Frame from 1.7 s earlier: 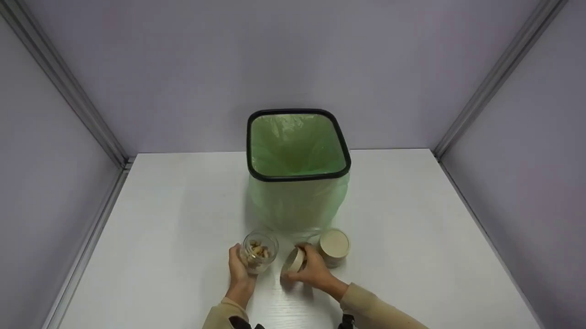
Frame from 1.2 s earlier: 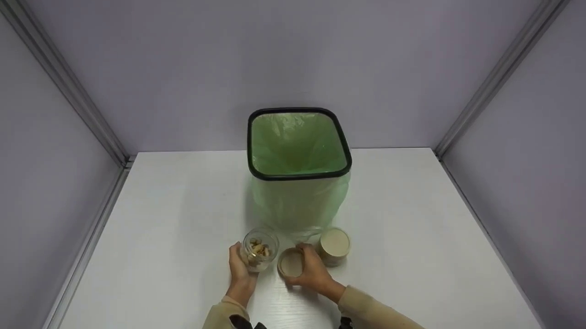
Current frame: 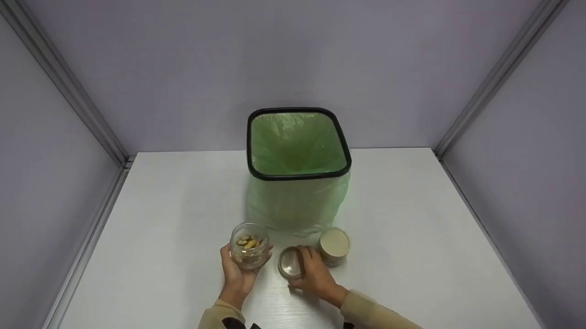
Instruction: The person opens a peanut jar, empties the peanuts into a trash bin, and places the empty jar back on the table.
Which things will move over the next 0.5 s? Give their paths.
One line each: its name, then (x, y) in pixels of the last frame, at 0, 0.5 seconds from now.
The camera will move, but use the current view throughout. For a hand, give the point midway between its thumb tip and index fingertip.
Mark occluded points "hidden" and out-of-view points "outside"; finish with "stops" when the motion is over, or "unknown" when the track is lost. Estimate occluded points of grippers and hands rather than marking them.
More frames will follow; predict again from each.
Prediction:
clear peanut jar: (249, 246) (237, 232)
left hand: (244, 234) (226, 221)

